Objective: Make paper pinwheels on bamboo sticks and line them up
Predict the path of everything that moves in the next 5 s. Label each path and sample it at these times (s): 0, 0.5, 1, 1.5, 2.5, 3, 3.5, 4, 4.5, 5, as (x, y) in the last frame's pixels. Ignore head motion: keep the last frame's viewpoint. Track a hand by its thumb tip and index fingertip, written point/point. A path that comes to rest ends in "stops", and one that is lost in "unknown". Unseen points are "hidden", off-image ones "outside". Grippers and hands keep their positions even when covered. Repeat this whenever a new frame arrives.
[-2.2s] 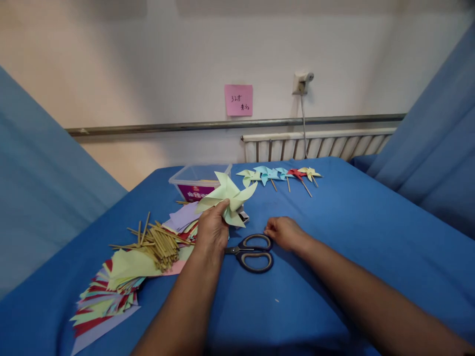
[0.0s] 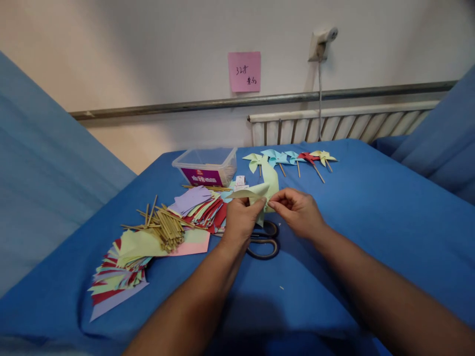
large light green paper pinwheel: (263, 195) (264, 196) (265, 195) (265, 195) (269, 193) (274, 194) (273, 194) (276, 195) (278, 196) (280, 197)
right hand: (270, 203)/(270, 204) (272, 202)/(274, 203) (272, 201)/(274, 203) (272, 201)/(274, 203) (270, 201)/(278, 180) (270, 204)/(271, 201) (270, 203)/(271, 200) (270, 204)/(271, 198) (272, 203)/(272, 201) (272, 203)/(273, 201)

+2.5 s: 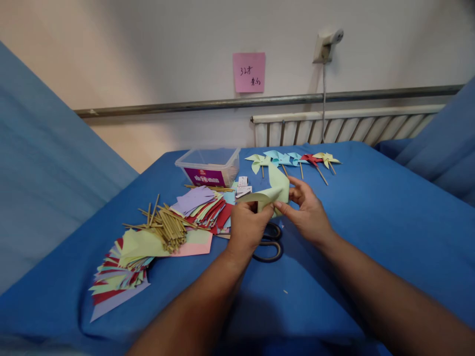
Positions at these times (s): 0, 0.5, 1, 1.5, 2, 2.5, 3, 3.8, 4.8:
large light green paper pinwheel: (273, 194) (278, 196) (278, 195) (281, 197) (282, 198) (284, 199) (283, 196) (284, 191) (255, 192)
left hand: (276, 205)/(276, 202) (275, 207)/(273, 208) (274, 207)/(272, 208) (276, 207)/(271, 207) (278, 207)/(273, 207) (277, 204)/(274, 205) (278, 204)/(276, 204) (273, 202)/(269, 196) (260, 194)/(257, 193)
right hand: (274, 203)/(282, 182) (274, 205)/(275, 202) (274, 205)/(275, 201) (274, 205)/(274, 199) (276, 205)/(276, 202) (277, 204)/(277, 203) (277, 202)/(277, 198) (287, 193)/(287, 194) (260, 226)/(255, 200)

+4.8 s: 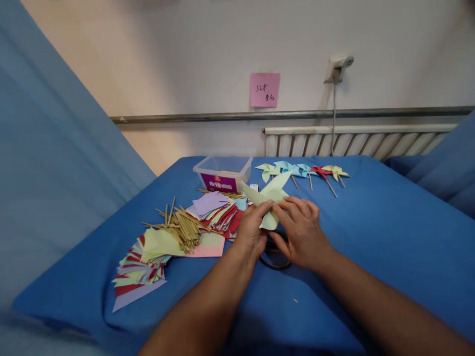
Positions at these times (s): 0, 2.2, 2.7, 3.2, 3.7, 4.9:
large light green paper pinwheel: (269, 199) hidden hidden (297, 239) (263, 201) (272, 200)
bamboo stick: hidden (206, 197) (236, 198) (246, 195) (281, 203) (292, 231)
right hand: (273, 232)/(269, 206) (231, 221)/(227, 207) (249, 203)/(249, 200) (252, 189)/(254, 194) (307, 197)/(311, 204) (287, 209)/(285, 213)

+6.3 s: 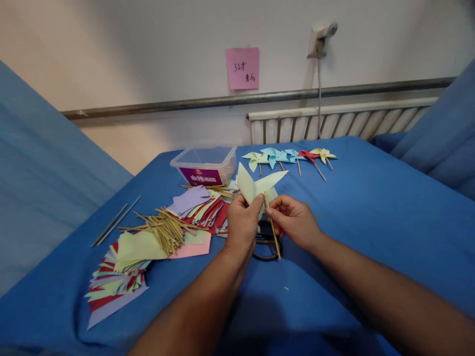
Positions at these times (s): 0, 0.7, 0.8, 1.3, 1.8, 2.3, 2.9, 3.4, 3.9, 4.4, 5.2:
large light green paper pinwheel: (258, 191) (260, 191) (260, 191) (260, 191) (261, 191) (262, 191) (265, 189) (264, 189) (264, 190) (272, 199) (270, 199)
left hand: (266, 194)/(261, 194) (266, 196)/(263, 197) (267, 196)/(263, 197) (267, 196)/(263, 198) (267, 196)/(263, 198) (267, 197)/(264, 200) (267, 199)/(264, 201) (272, 201)/(264, 195) (272, 202)/(264, 193) (279, 202)/(270, 191) (278, 202)/(268, 193)
right hand: (264, 210)/(271, 213) (264, 210)/(272, 210) (263, 210)/(272, 211) (262, 210)/(272, 211) (263, 212)/(272, 212) (261, 212)/(273, 214) (264, 211)/(274, 215) (267, 208)/(274, 212) (267, 209)/(272, 214) (280, 193)/(280, 193) (274, 198)/(276, 200)

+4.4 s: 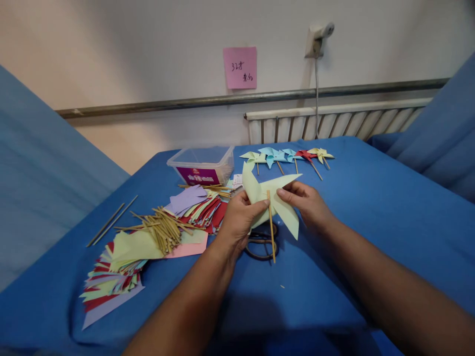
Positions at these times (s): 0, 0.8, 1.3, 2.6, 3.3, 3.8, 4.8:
large light green paper pinwheel: (269, 198) (267, 198) (243, 185) (247, 185) (269, 205) (246, 191) (257, 195)
bamboo stick: (271, 227) (278, 228) (259, 208) (262, 220) (265, 244) (260, 222) (273, 228)
left hand: (276, 201)/(267, 191) (275, 201)/(265, 193) (250, 187)/(242, 185) (248, 183)/(244, 180) (273, 203)/(272, 197) (249, 190)/(243, 187) (261, 194)/(259, 189)
right hand: (277, 192)/(277, 192) (270, 197)/(273, 199) (257, 210)/(263, 212) (256, 212)/(258, 216) (276, 188)/(270, 192) (266, 207)/(267, 191) (266, 207)/(267, 191)

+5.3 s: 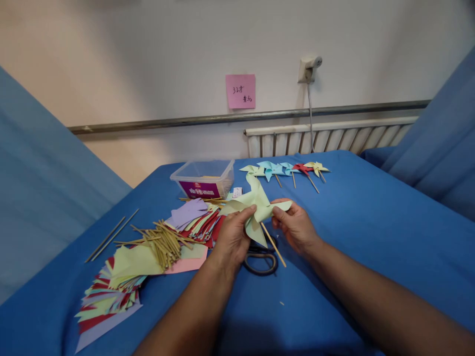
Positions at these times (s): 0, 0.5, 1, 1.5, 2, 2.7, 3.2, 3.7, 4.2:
large light green paper pinwheel: (258, 208) (252, 205) (257, 210) (266, 217) (267, 217) (262, 212) (262, 212) (248, 203) (236, 197)
bamboo stick: (272, 242) (265, 240) (255, 248) (261, 259) (272, 262) (260, 251) (261, 251) (254, 238) (248, 231)
red pinwheel on a stick: (303, 170) (303, 170) (303, 170) (303, 170) (303, 170) (303, 170) (301, 166) (292, 155) (259, 180)
left hand: (260, 208)/(259, 204) (255, 205)/(254, 198) (261, 207)/(258, 203) (269, 215)/(268, 214) (267, 209)/(270, 212) (267, 212)/(263, 208) (265, 211)/(260, 210) (252, 202)/(248, 199) (238, 197)/(236, 193)
right hand: (272, 208)/(274, 205) (278, 202)/(282, 204) (281, 198)/(280, 199) (281, 200)/(281, 206) (270, 215)/(267, 209) (278, 196)/(277, 203) (311, 187)/(315, 188) (301, 186)/(301, 189) (269, 207)/(271, 209)

